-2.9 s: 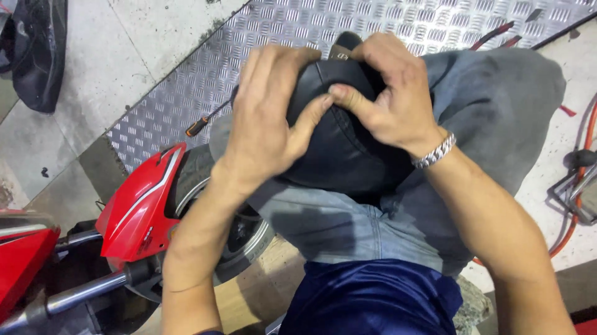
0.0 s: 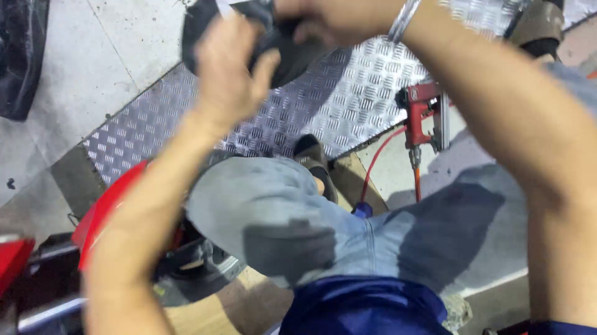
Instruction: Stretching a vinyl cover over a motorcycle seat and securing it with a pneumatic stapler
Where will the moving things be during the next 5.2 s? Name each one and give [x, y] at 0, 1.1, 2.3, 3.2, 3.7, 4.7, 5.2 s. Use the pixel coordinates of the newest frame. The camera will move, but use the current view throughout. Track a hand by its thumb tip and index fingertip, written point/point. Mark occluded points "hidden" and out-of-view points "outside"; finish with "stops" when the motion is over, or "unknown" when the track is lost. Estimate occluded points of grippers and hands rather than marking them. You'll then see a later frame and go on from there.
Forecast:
motorcycle seat with black vinyl cover: [271, 37] [315, 61] [336, 70] [314, 61] [315, 56] [301, 52] [302, 61]
red pneumatic stapler: [424, 112] [446, 102] [364, 107] [388, 113] [375, 117] stops
left hand: [274, 53]/[262, 37] [324, 96]/[325, 97] [340, 115]/[342, 114] [322, 94]/[324, 91] [343, 88]/[336, 72] [241, 77]/[239, 72] [258, 77]/[242, 89]

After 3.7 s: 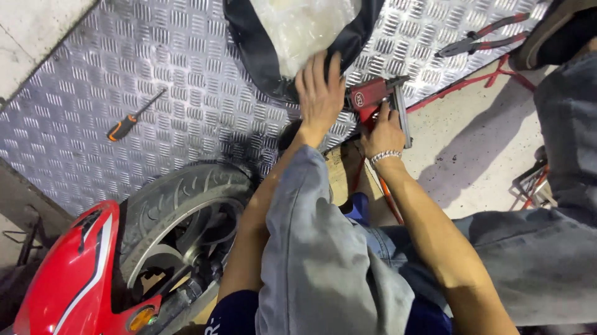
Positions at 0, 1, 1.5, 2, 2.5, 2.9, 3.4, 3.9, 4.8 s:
motorcycle seat with black vinyl cover: [303, 26] [283, 26] [281, 30] [281, 28] [280, 27] [289, 15] [321, 78] [313, 76] [313, 78]
left hand: [343, 75]/[335, 56] [194, 78]/[189, 63] [220, 68]/[195, 74] [236, 65]/[200, 68] [201, 49]/[198, 60] [188, 23]/[196, 30] outside [274, 49]/[262, 31] [252, 17]/outside
right hand: [363, 135]/[386, 103] [306, 106]/[308, 101] [289, 121]/[310, 119] [316, 87]/[338, 84] [324, 62]/[345, 54] [305, 65]/[323, 63] [275, 139]/[255, 149] [300, 74]/[300, 40] [257, 11]/outside

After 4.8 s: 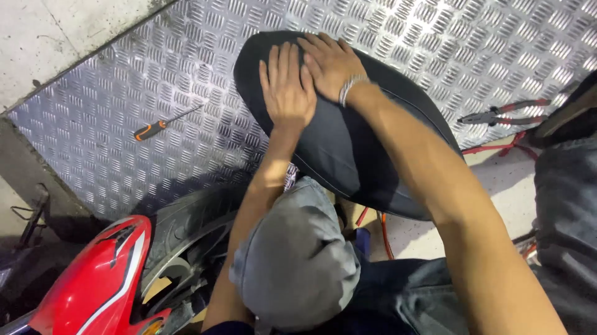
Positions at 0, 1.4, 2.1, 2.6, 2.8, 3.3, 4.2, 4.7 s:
motorcycle seat with black vinyl cover: [347, 126] [340, 115] [349, 126] [342, 115] [341, 113] [342, 112] [339, 121] [342, 126]
left hand: [304, 65]/[296, 44] [279, 47]/[272, 25] [299, 40]/[299, 33] [298, 41]/[298, 28] [298, 41]/[296, 26] [295, 38]/[296, 22] [306, 36]/[302, 45] [310, 33]/[307, 36]
right hand: [307, 57]/[301, 37] [303, 79]/[303, 41] [323, 41]/[316, 30] [381, 135]/[374, 94] [377, 128]/[366, 86] [332, 88]/[320, 47] [293, 78]/[312, 34] [291, 75]/[312, 37]

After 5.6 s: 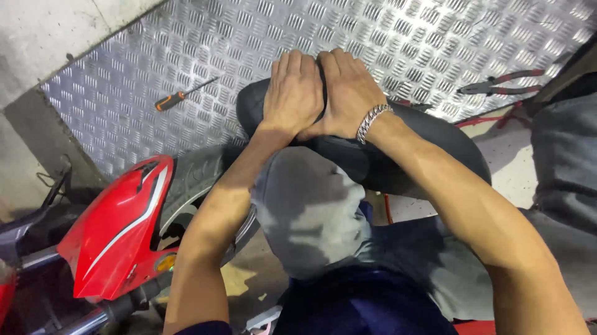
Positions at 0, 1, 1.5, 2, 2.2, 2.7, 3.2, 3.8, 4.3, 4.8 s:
motorcycle seat with black vinyl cover: [368, 140] [371, 165] [372, 162] [322, 50] [295, 9] [317, 45] [321, 53] [327, 63] [339, 70] [339, 72]
red pneumatic stapler: hidden hidden hidden [392, 132] [392, 132] [392, 132] [392, 132] [401, 114] [410, 136] [396, 134]
left hand: [312, 69]/[310, 73] [333, 121]/[332, 109] [337, 124]/[337, 108] [289, 56]/[279, 41] [305, 80]/[302, 71] [329, 104]/[329, 98] [337, 106]/[343, 99] [350, 113]/[356, 103] [360, 122]/[365, 111] [358, 122]/[358, 124]
right hand: [298, 139]/[320, 68] [341, 117]/[343, 108] [338, 112]/[352, 118] [289, 45]/[292, 46] [306, 70]/[310, 66] [333, 103]/[335, 94] [342, 107]/[349, 89] [382, 135]/[413, 110] [402, 144]/[411, 148] [386, 145]/[397, 146]

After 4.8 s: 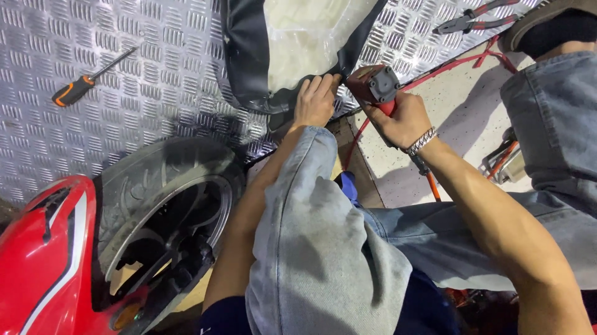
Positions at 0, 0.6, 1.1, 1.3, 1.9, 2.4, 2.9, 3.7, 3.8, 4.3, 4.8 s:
motorcycle seat with black vinyl cover: [300, 26] [305, 22] [308, 22] [315, 18] [320, 17] [306, 5] outside outside outside [309, 21] [311, 32]
red pneumatic stapler: [381, 96] [379, 100] [371, 100] [367, 99] [357, 97] [390, 94] [370, 98] [374, 99] [373, 100] [397, 104] [352, 91]
left hand: [331, 87]/[331, 90] [336, 86]/[340, 74] [337, 87]/[342, 75] [336, 85]/[341, 68] [331, 81]/[332, 67] [332, 83]/[336, 65] [339, 71]/[340, 57] [344, 76]/[325, 52] [321, 88]/[309, 50] [317, 91]/[319, 62] [316, 85]/[320, 62]
right hand: [368, 111]/[379, 110] [372, 116]/[385, 119] [370, 118]/[379, 123] [364, 119]/[373, 123] [354, 111]/[361, 110] [374, 114]/[392, 85] [350, 124]/[377, 92] [349, 123]/[377, 92] [351, 123]/[377, 93] [388, 121]/[395, 126] [357, 111]/[361, 112]

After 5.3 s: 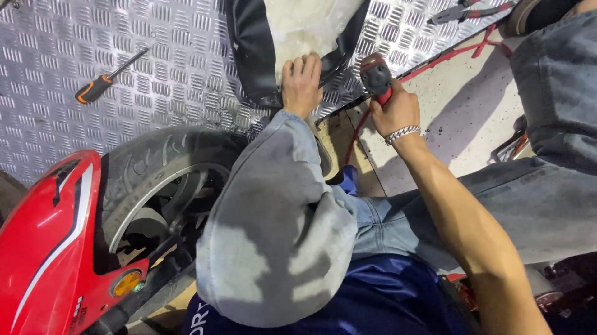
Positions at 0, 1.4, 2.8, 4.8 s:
motorcycle seat with black vinyl cover: [298, 19] outside outside hidden
red pneumatic stapler: [378, 82] [373, 97] stops
left hand: [317, 84]/[315, 57] [317, 76]/[322, 73] outside unknown
right hand: [374, 104]/[381, 92] [314, 103]/[315, 89] [321, 104]/[315, 93] unknown

